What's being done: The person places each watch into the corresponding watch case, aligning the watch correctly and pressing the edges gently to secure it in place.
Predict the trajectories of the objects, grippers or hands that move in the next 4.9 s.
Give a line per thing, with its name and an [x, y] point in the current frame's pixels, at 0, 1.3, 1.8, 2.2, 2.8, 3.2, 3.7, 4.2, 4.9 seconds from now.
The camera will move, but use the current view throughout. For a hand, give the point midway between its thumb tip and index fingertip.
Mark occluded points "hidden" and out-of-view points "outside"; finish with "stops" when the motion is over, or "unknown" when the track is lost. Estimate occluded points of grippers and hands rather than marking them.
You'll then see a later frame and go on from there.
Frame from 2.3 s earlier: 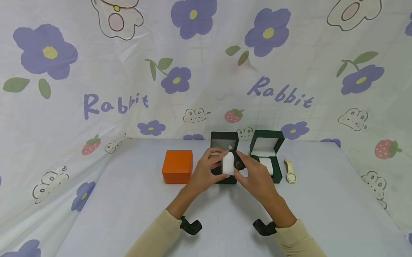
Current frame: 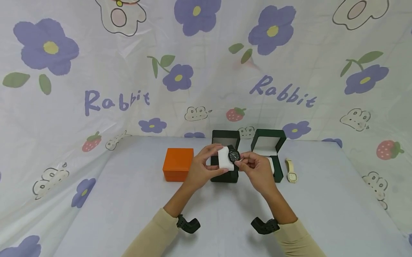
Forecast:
black wristwatch: [234, 156] [235, 155] [233, 156] [236, 160] [235, 163] [234, 164] [232, 166] [231, 164] [229, 163]
white watch cushion: [225, 158] [227, 157] [225, 159] [228, 162] [228, 165] stops
left hand: [226, 155] [228, 154] [227, 154] [228, 158] [229, 162] stops

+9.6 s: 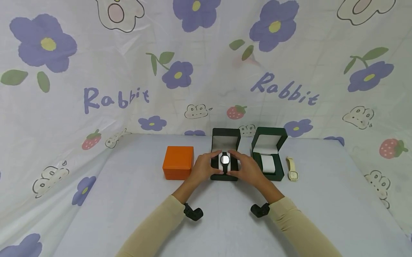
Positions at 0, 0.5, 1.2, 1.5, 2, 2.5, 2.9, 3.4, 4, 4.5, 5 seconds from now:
right hand: [229, 159] [229, 160] [230, 158] [233, 148] [239, 127] [234, 127] [233, 127] [232, 131] [232, 137] [232, 141] [233, 144]

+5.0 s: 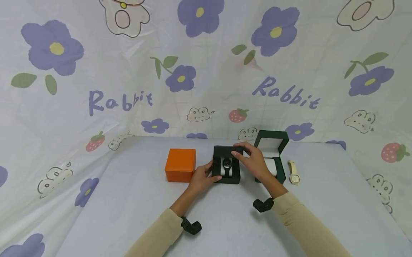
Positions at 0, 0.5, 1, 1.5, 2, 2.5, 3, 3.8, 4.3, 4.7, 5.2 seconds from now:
left hand: [220, 164] [219, 164] [220, 164] [219, 164] [219, 164] [219, 164] [219, 164] [220, 164] [227, 158] [242, 159] [255, 160]
right hand: [234, 147] [234, 149] [233, 154] [233, 157] [233, 161] [233, 163] [233, 164] [233, 165] [248, 163] [270, 160] [289, 159]

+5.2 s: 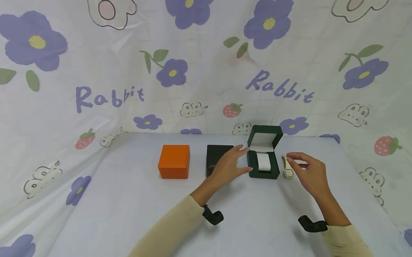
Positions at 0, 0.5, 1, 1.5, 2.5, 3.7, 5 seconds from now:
cream wristwatch: [288, 172] [288, 172] [288, 172] [288, 170] [289, 170] [298, 160] [278, 156]
white watch cushion: [264, 162] [264, 162] [264, 162] [263, 162] [264, 162] [268, 159] [250, 165]
left hand: [249, 156] [256, 155] [259, 156] [261, 156] [260, 162] [265, 156] [248, 159]
right hand: [283, 155] [288, 157] [286, 166] [284, 169] [284, 172] [291, 157] [275, 152]

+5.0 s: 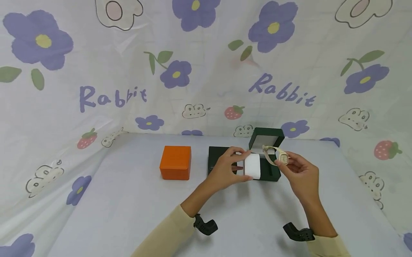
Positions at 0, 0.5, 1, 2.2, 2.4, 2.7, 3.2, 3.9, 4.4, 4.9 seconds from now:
cream wristwatch: [283, 158] [271, 159] [261, 162] [253, 164] [252, 164] [251, 164] [249, 165] [247, 165] stops
white watch cushion: [252, 166] [248, 167] [246, 167] [244, 165] stops
left hand: [250, 161] [246, 162] [245, 162] [243, 160] [242, 160] stops
right hand: [277, 154] [266, 155] [256, 159] [252, 162] [252, 162] [251, 162] [251, 163] [245, 165] stops

